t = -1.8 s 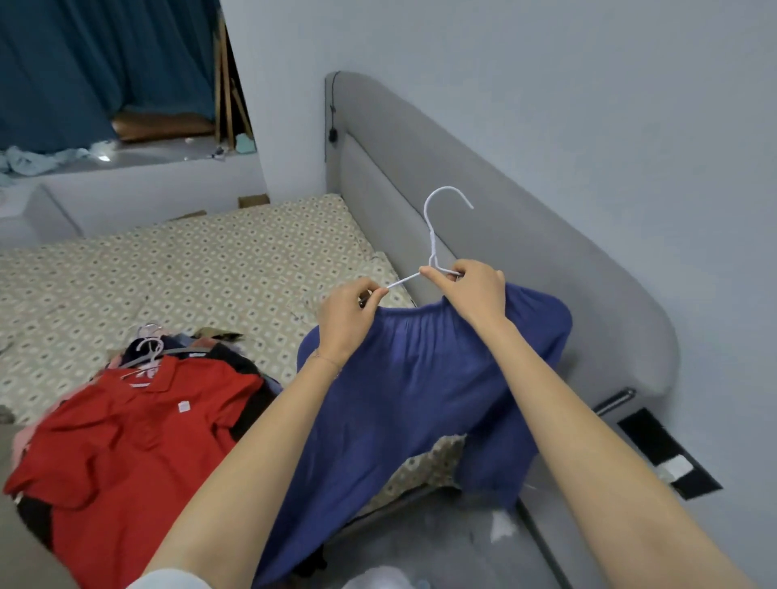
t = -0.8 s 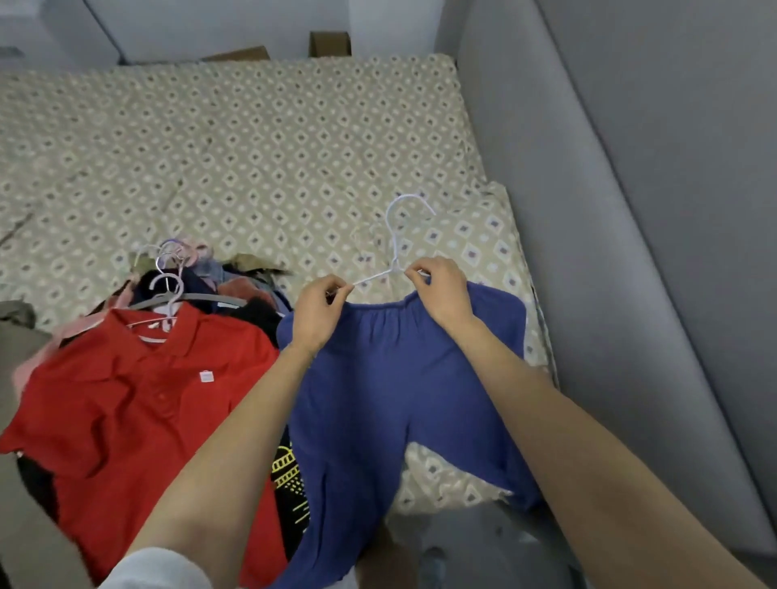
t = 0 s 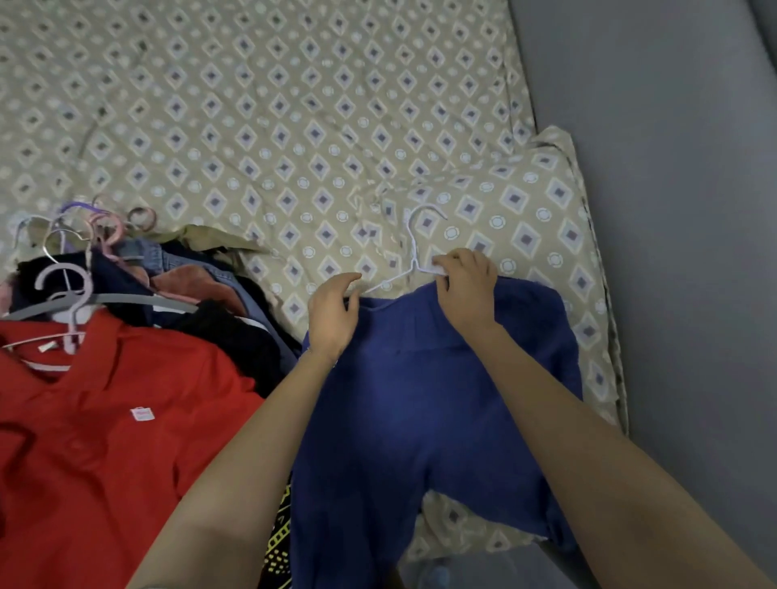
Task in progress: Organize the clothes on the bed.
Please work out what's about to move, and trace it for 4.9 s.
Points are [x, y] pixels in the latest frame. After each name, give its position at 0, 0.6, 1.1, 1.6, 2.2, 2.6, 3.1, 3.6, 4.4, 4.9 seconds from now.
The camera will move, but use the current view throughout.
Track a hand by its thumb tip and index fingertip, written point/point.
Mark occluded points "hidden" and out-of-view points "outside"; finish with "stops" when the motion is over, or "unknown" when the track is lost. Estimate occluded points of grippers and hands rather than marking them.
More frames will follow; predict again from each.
red polo shirt on hanger: [97, 468] [97, 468] [97, 468] [97, 468] [97, 468] [97, 468] [129, 495] [82, 530] outside hidden
left hand: [351, 291]/[357, 278] [255, 512]/[229, 443] outside outside outside outside outside outside unknown
right hand: [444, 276]/[437, 264] [384, 464]/[399, 385] outside outside outside [14, 429]/[61, 361] [92, 357]/[130, 314] [29, 399]/[80, 398] unknown

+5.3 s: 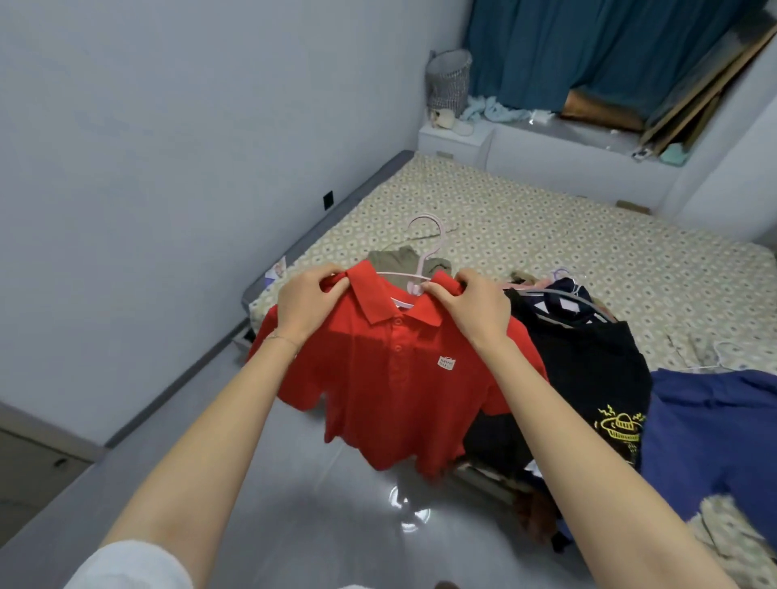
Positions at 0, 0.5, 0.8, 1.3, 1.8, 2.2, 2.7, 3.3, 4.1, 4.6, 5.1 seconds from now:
red polo shirt on hanger: [395, 370] [359, 321] [381, 283] [395, 283] [401, 314] stops
black printed shorts on gray hanger: [577, 389] [577, 389] [577, 389] [577, 389] [577, 389] [577, 389] [577, 389] [577, 389] [577, 389] [577, 389] [556, 383]
left hand: [346, 277]/[346, 273] [334, 235]/[335, 232] [354, 214]/[355, 212] [384, 217]/[384, 219] [393, 242]/[393, 243] [400, 246]/[398, 245] [439, 251]/[442, 236] [502, 288]/[498, 268] [533, 289]/[529, 273] [526, 301]/[520, 292] [534, 295]/[526, 300]
right hand: [423, 282]/[463, 300] [401, 243]/[421, 259] [410, 217]/[427, 234] [424, 217]/[434, 228] [430, 248]/[436, 255] [433, 260]/[442, 258] [465, 261]/[483, 250] [557, 308]/[582, 289] [593, 309]/[612, 297] [596, 319]/[609, 310] [616, 318]/[621, 330]

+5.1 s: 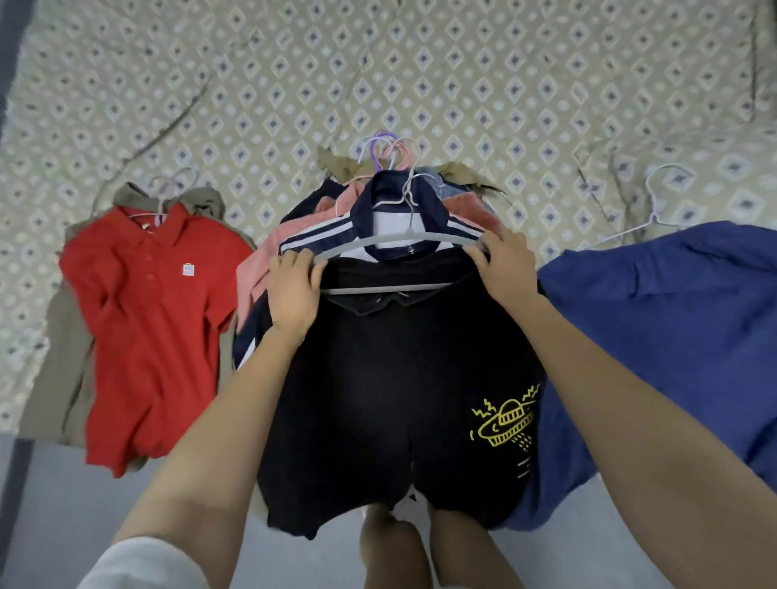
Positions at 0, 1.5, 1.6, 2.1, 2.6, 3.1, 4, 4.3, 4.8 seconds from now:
black printed shorts on gray hanger: [407, 383] outside outside outside outside [694, 412] [687, 388] stops
left hand: [318, 262]/[311, 273] outside outside outside outside [667, 263]/[648, 286] [583, 296]/[570, 256] [443, 388]/[421, 338] [290, 437]/[259, 387]

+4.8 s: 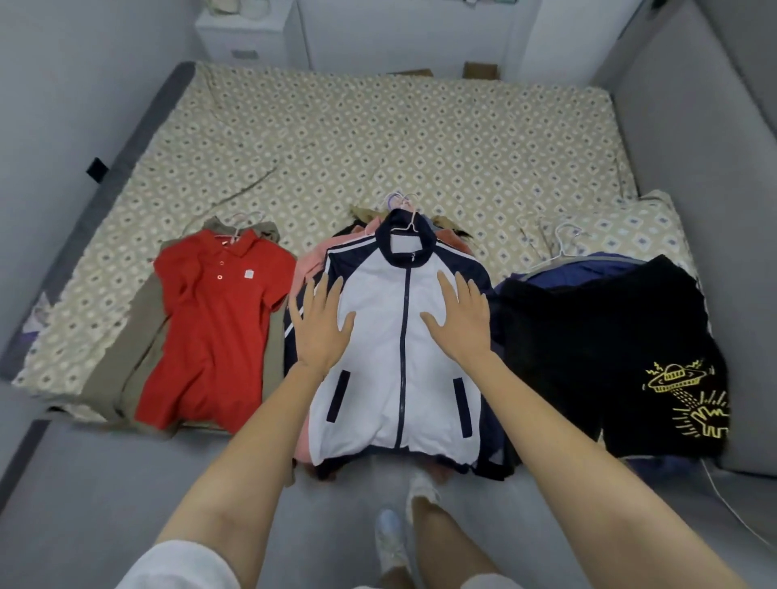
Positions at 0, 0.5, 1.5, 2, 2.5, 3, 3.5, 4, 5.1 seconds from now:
white and navy track jacket on hanger: [398, 352] [398, 352] [403, 346] [398, 332] [400, 394] [292, 511] [82, 570] [53, 471] [191, 311]
left hand: [350, 313]/[337, 283] [355, 266]/[344, 243] [365, 247]/[361, 246] [367, 235]/[364, 241] [344, 316]/[339, 318] [136, 397]/[145, 397] outside outside [136, 211]/[136, 223]
right hand: [424, 311]/[444, 273] [418, 264]/[435, 234] [420, 249]/[440, 247] [432, 239]/[450, 256] [442, 307]/[453, 318] [311, 357]/[355, 402] [43, 458]/[119, 472] outside/[54, 346] [197, 207]/[195, 212]

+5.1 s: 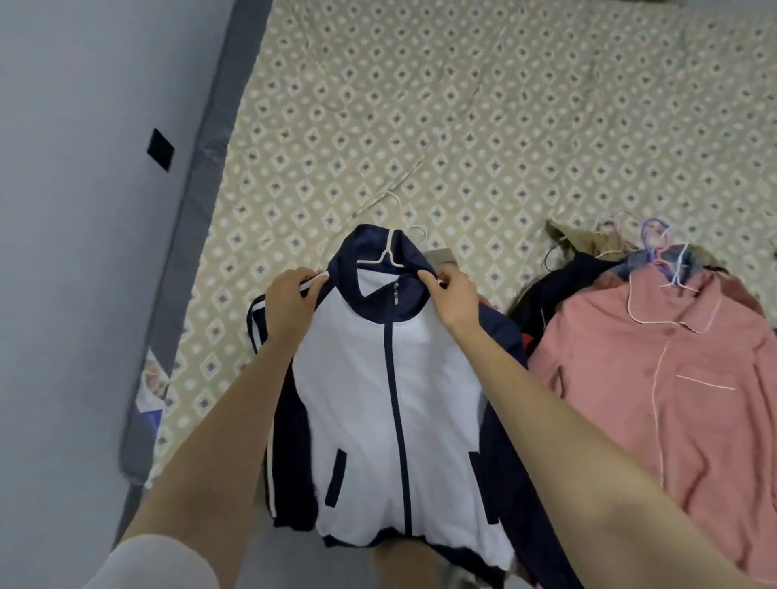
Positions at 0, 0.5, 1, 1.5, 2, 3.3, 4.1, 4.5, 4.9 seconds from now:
pink pajama shirt on hanger: [668, 413] [668, 413] [668, 413] [668, 413] [668, 413] [668, 413] [733, 457] outside outside
left hand: [322, 273]/[321, 291] [342, 285]/[341, 274] [455, 323]/[442, 288] [675, 480]/[639, 420] [731, 503]/[693, 439] [644, 308]/[620, 278] [759, 336]/[714, 331] outside outside
right hand: [423, 270]/[434, 287] [425, 289]/[432, 285] [518, 336]/[537, 292] outside outside [729, 312]/[723, 289] outside outside outside

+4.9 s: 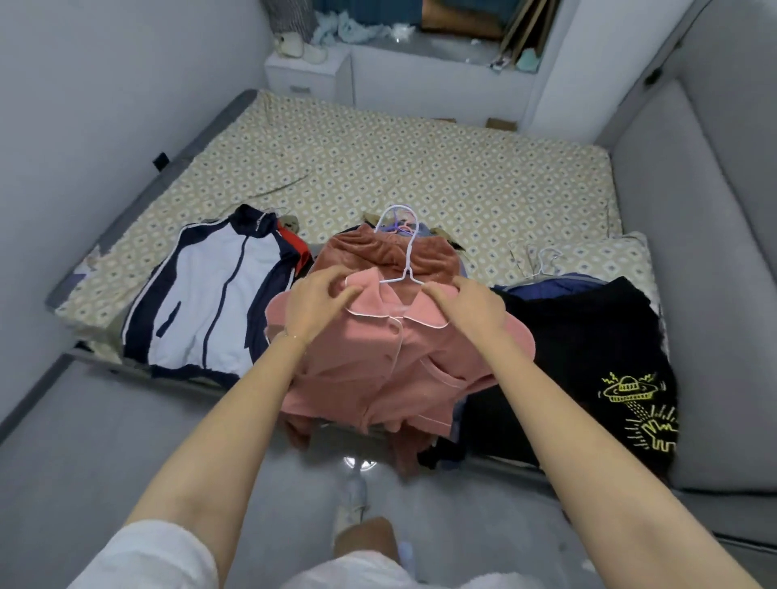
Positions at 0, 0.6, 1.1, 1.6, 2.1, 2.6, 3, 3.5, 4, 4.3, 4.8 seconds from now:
pink pajama shirt on hanger: [395, 358] [314, 405] [107, 438] [78, 352] [111, 263] [182, 261] [214, 281] [219, 287] stops
left hand: [360, 288]/[352, 279] [234, 315]/[225, 307] outside/[7, 307] outside [59, 179]/[56, 176] [159, 178]/[160, 182] [212, 202]/[211, 201] [219, 202]/[222, 189] [237, 202]/[241, 184] [270, 220]/[269, 202] [326, 238]/[323, 221]
right hand: [425, 282]/[445, 296] [315, 299]/[351, 298] [109, 299]/[176, 310] [70, 232]/[104, 247] [110, 175]/[138, 187] [195, 184]/[213, 190] [243, 207]/[256, 210] [246, 211]/[263, 201] [257, 212]/[276, 197] [298, 233]/[315, 208] [370, 246]/[390, 223]

